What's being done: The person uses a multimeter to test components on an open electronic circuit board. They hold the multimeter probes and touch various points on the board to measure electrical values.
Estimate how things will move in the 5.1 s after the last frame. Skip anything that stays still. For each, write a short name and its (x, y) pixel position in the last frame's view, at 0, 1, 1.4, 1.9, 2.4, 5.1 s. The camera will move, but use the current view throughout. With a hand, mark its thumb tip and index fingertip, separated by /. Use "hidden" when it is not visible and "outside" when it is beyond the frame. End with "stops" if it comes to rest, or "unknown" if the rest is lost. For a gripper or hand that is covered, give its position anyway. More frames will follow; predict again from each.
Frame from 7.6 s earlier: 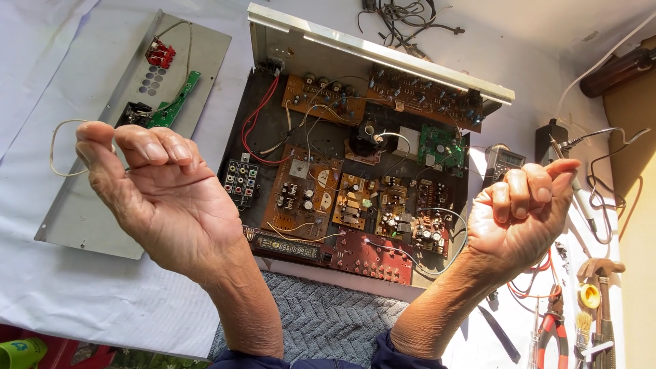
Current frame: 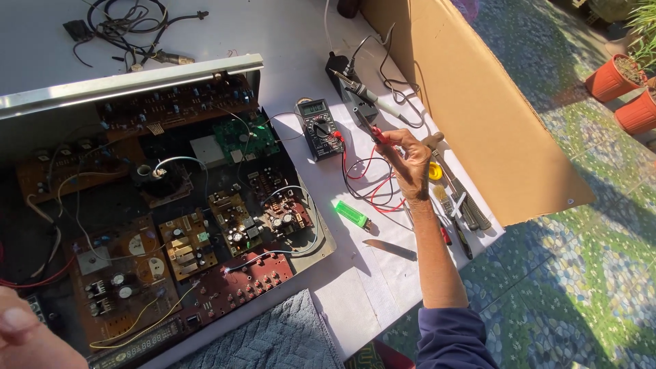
red multimeter probe: (379, 136) (384, 152) (362, 141) (402, 141) (312, 132) (313, 166)
black multimeter probe: (396, 159) (244, 279) (254, 259) hidden hidden outside
left hand: (52, 331)/(31, 289) (281, 285)/(299, 270) (262, 291)/(284, 263) unknown
right hand: (377, 146)/(381, 141) (374, 167)/(363, 157) (372, 167)/(375, 143) (400, 166)/(408, 154) (331, 156)/(326, 149) (333, 172)/(327, 168)

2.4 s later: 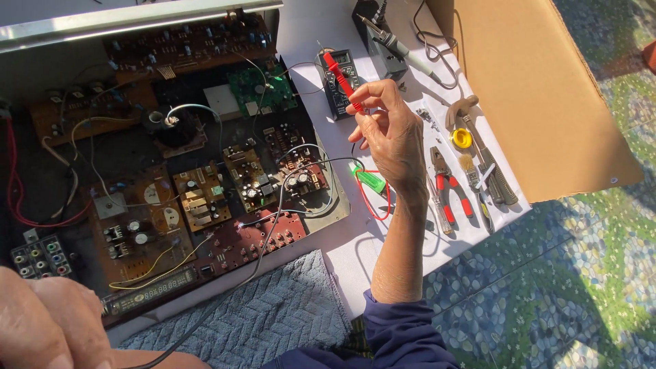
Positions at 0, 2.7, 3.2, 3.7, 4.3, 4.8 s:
red multimeter probe: (342, 81) (339, 121) (364, 105) (362, 113) (367, 114) (372, 114)
black multimeter probe: hidden (320, 338) (300, 327) (344, 248) (365, 236) (374, 254)
left hand: (28, 365)/(13, 330) (295, 362)/(310, 363) (305, 334)/(320, 337) (348, 261)/(357, 270) (367, 248)/(375, 257) (375, 263)/(371, 278)
right hand: (361, 110)/(357, 101) (360, 130)/(355, 125) (380, 123)/(376, 121) (382, 130)/(379, 126) (386, 130)/(381, 125) (391, 129)/(384, 121)

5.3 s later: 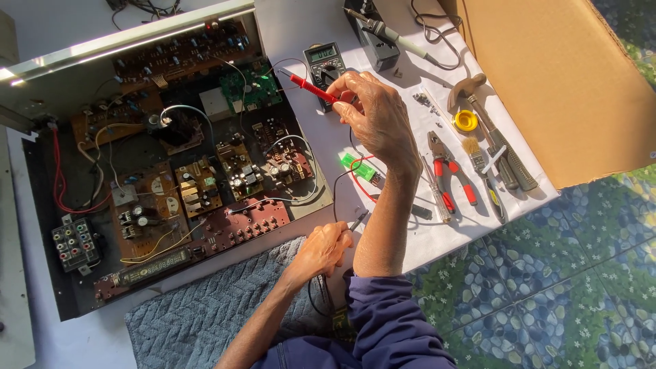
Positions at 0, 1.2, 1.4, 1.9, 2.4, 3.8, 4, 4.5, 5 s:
red multimeter probe: (313, 89) (303, 98) (292, 106) (262, 135) (261, 153) (244, 168) (245, 169) (245, 153) (247, 150)
black multimeter probe: (355, 224) (307, 230) (226, 200) (167, 169) (182, 166) (210, 180) stops
left hand: (349, 233)/(348, 246) (296, 245)/(308, 249) (226, 214)/(243, 209) (179, 189)/(191, 174) (193, 191)/(190, 165) (204, 199)/(200, 198) (201, 199)/(198, 197) (208, 198)/(202, 195) (209, 199)/(205, 197)
right hand: (336, 104)/(327, 96) (330, 112)/(321, 107) (314, 122)/(312, 114) (280, 141)/(279, 135) (274, 153)/(274, 149) (255, 167)/(255, 165) (256, 167)/(254, 165) (258, 153)/(260, 150) (258, 151)/(261, 147)

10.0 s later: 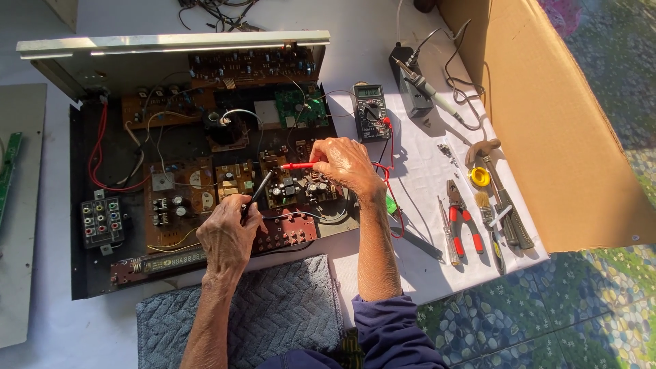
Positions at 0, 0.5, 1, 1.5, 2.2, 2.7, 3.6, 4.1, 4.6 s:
black multimeter probe: (259, 190) (262, 185) (259, 180) (254, 177) (254, 175) (255, 174) (262, 186) stops

